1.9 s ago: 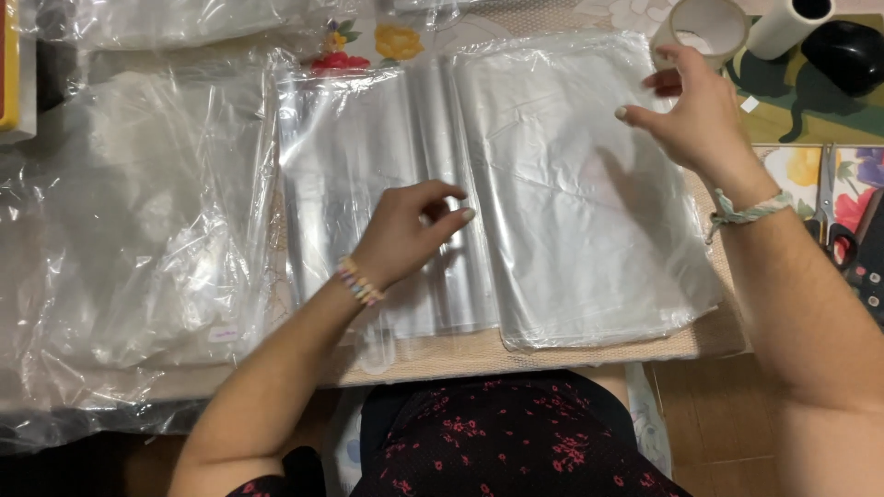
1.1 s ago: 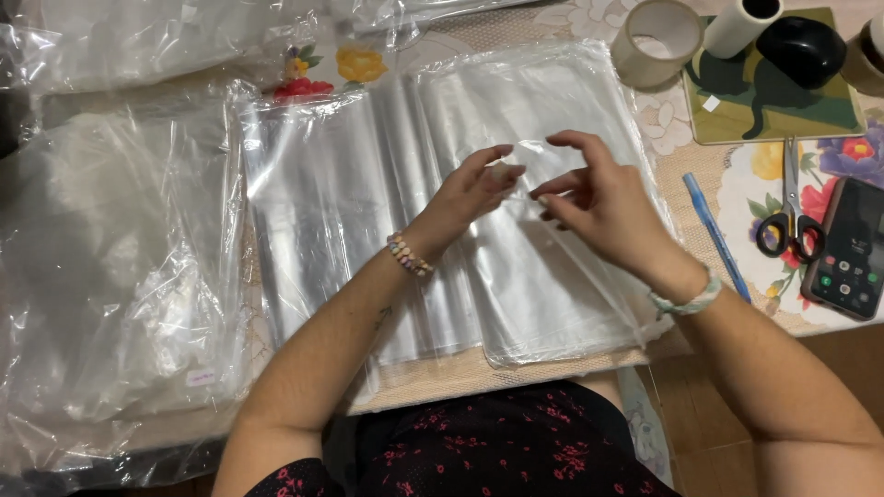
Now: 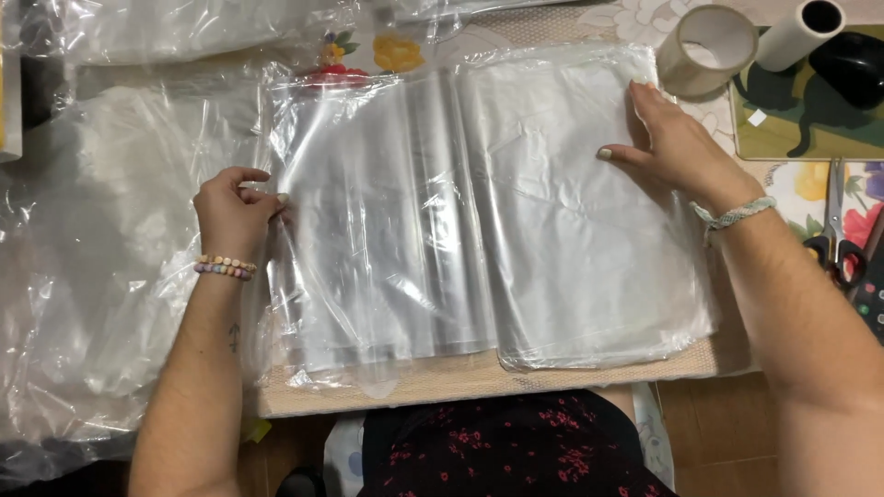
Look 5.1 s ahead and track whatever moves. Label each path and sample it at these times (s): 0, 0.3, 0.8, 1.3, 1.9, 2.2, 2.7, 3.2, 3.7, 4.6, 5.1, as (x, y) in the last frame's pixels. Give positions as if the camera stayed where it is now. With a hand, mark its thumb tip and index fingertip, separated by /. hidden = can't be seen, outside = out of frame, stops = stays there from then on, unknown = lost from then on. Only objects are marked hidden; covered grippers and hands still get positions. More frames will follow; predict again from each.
clear plastic bag: (587, 207) (583, 207) (577, 214) (422, 218) (376, 220) (376, 225) (382, 229) hidden hidden hidden hidden
clear plastic bag: hidden hidden hidden hidden (582, 206) (582, 206) (590, 207) (492, 211) (371, 232) (376, 224) (376, 224)
clear plastic bag: hidden hidden hidden hidden hidden hidden hidden hidden (588, 212) (579, 216) (565, 219)
left hand: (279, 200)/(271, 180) (351, 191)/(335, 143) (482, 221)/(477, 194) (411, 206)/(390, 160) (276, 195)/(265, 180) (273, 200)/(267, 183) (304, 185)/(283, 146) (480, 197)/(483, 167) (288, 207)/(284, 193) (553, 211)/(541, 181) (575, 162)/(562, 143)
right hand: (603, 155)/(630, 86) (625, 131)/(649, 79) (620, 179)/(643, 117) (503, 225)/(512, 151) (480, 286)/(465, 247) (571, 158)/(586, 86) (624, 137)/(655, 78) (487, 233)/(524, 122) (602, 137)/(624, 73) (613, 211)/(656, 105) (584, 237)/(640, 132)

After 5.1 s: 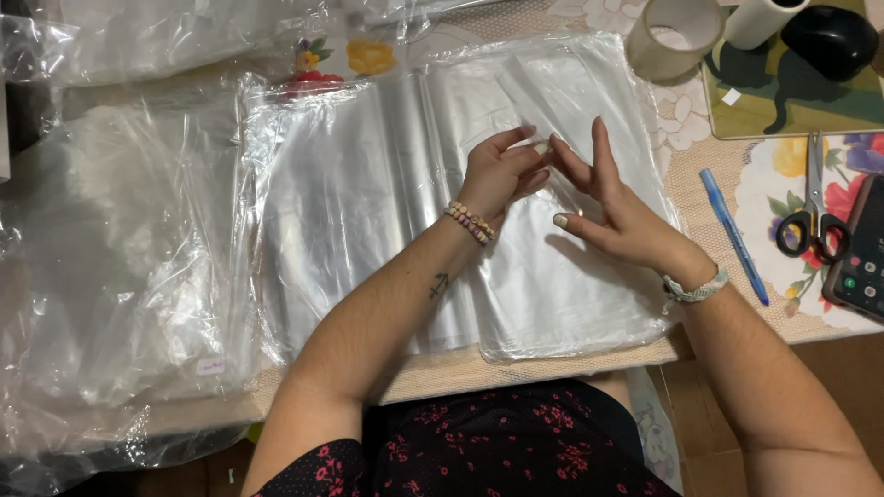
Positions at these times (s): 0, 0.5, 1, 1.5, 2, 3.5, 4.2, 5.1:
clear plastic bag: (539, 207) (533, 204) (532, 205) (492, 206) (359, 223) (359, 226) (359, 226) hidden
clear plastic bag: hidden hidden hidden hidden (558, 198) (541, 205) (537, 210) (358, 225)
left hand: (545, 150)/(535, 132) (560, 131)/(546, 127) (557, 142)/(550, 127) (492, 121)/(482, 124) (278, 166)/(261, 161) (533, 136)/(523, 131) (586, 118)/(568, 129) (272, 156)/(273, 153)
right hand: (553, 223)/(598, 114) (607, 185)/(616, 87) (573, 197)/(616, 92) (630, 141)/(660, 81) (633, 136)/(664, 87) (634, 157)/(640, 89) (592, 182)/(629, 96) (614, 155)/(637, 108)

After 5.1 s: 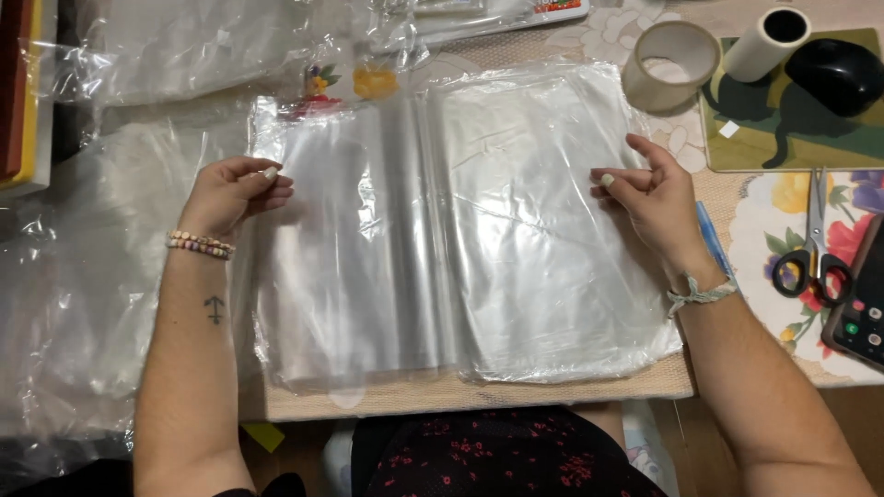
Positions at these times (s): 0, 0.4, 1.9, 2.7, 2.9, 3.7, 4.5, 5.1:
clear plastic bag: hidden hidden (548, 228) (541, 232) (511, 236) (353, 245) (344, 245) (344, 245)
left hand: (277, 175)/(279, 171) (295, 158)/(227, 102) (445, 231)/(437, 172) (512, 278)/(519, 200) (516, 240)/(502, 165) (253, 163)/(254, 153) (547, 219)/(527, 184) (589, 146)/(588, 109)
right hand: (606, 185)/(631, 140) (615, 183)/(638, 117) (557, 180)/(592, 92) (590, 166)/(597, 159) (570, 183)/(533, 160) (551, 179)/(577, 119) (570, 139)/(587, 104) (594, 133)/(598, 108)

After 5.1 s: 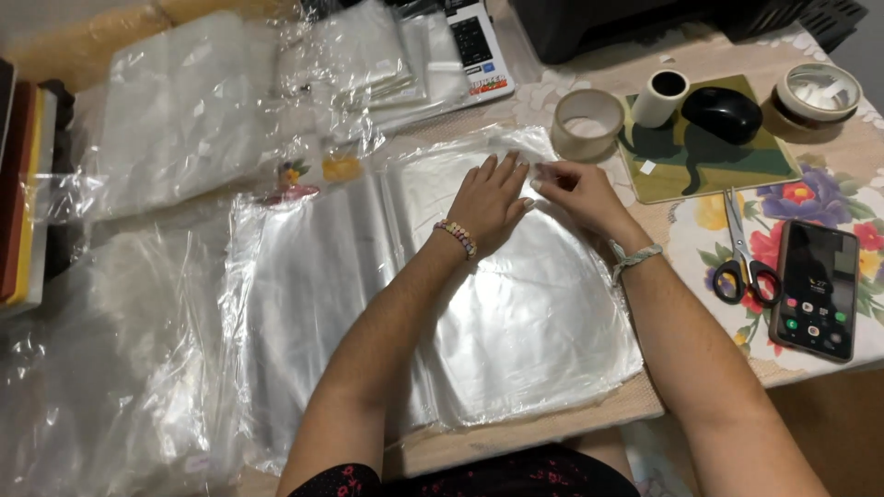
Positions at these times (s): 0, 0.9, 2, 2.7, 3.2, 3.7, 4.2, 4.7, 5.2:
clear plastic bag: (518, 283) (520, 287) (341, 321) (340, 328) (339, 331) (335, 332) (347, 318) (346, 335) (353, 331)
left hand: (533, 198)/(527, 168) (525, 191)/(527, 170) (272, 245)/(265, 237) (275, 246)/(267, 247) (255, 250)/(262, 247) (257, 248)/(276, 248) (316, 238)/(309, 239) (288, 250)/(281, 255) (293, 243)/(290, 248)
right hand: (535, 186)/(535, 165) (545, 169)/(548, 167) (540, 190)/(540, 174) (547, 189)/(552, 174) (544, 192)/(541, 196) (550, 190)/(552, 178) (443, 299)/(433, 290) (388, 297)/(421, 290) (396, 284)/(428, 279)

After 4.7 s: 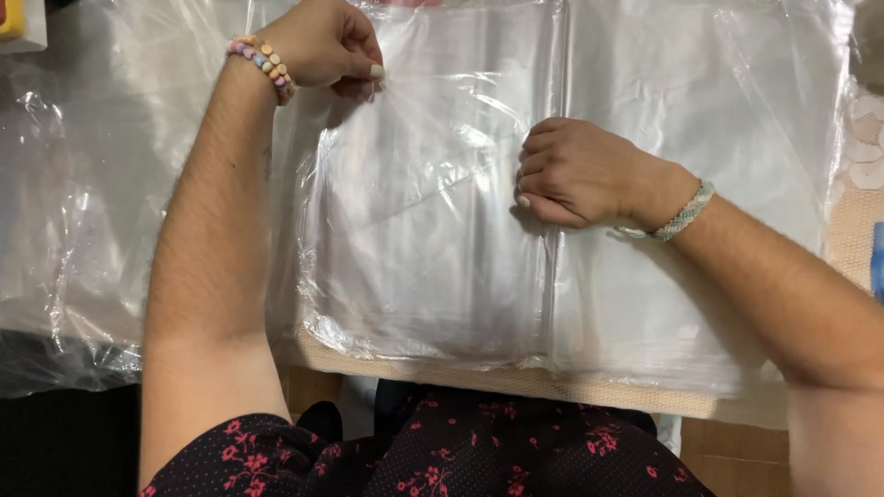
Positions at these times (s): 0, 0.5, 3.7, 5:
clear plastic bag: (428, 214) (430, 207) (458, 195) (183, 172)
stack of clear plastic bags: (698, 193) (698, 193) (768, 242) (735, 215)
left hand: (383, 74)/(373, 79) (384, 62)/(379, 69) (351, 61)/(350, 80) outside
right hand: (517, 199)/(557, 201) (529, 182)/(567, 186) (750, 147)/(745, 157) (708, 141)/(688, 155)

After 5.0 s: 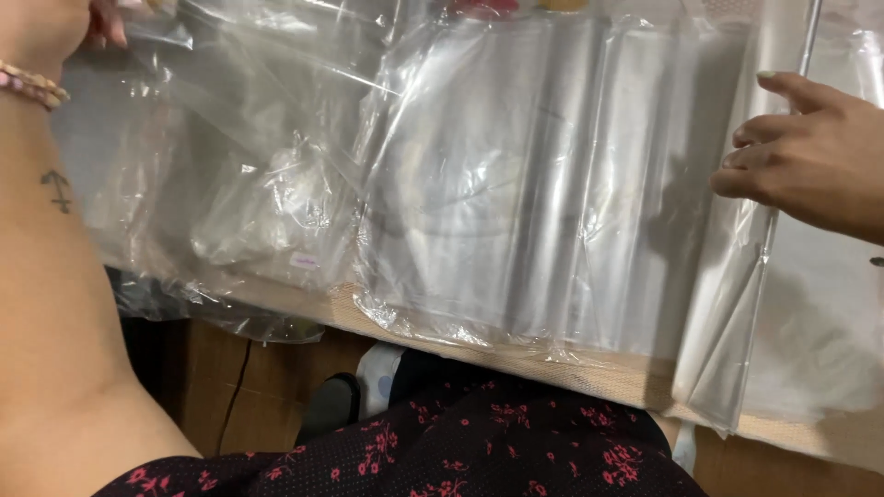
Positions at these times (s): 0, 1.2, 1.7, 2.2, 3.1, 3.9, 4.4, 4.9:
clear plastic bag: (262, 138) (109, 167) hidden hidden hidden hidden hidden hidden
stack of clear plastic bags: (773, 242) (744, 229) (780, 218) (720, 209) (720, 209) (714, 207) (705, 213) (709, 213)
left hand: outside/(133, 23) outside unknown
right hand: (754, 166)/(734, 177) (706, 170)/(687, 175) (705, 169)/(689, 170) (670, 155)/(630, 129) (802, 153)/(835, 108) (705, 248)/(700, 159) (666, 265)/(720, 133) (686, 230)/(787, 111)

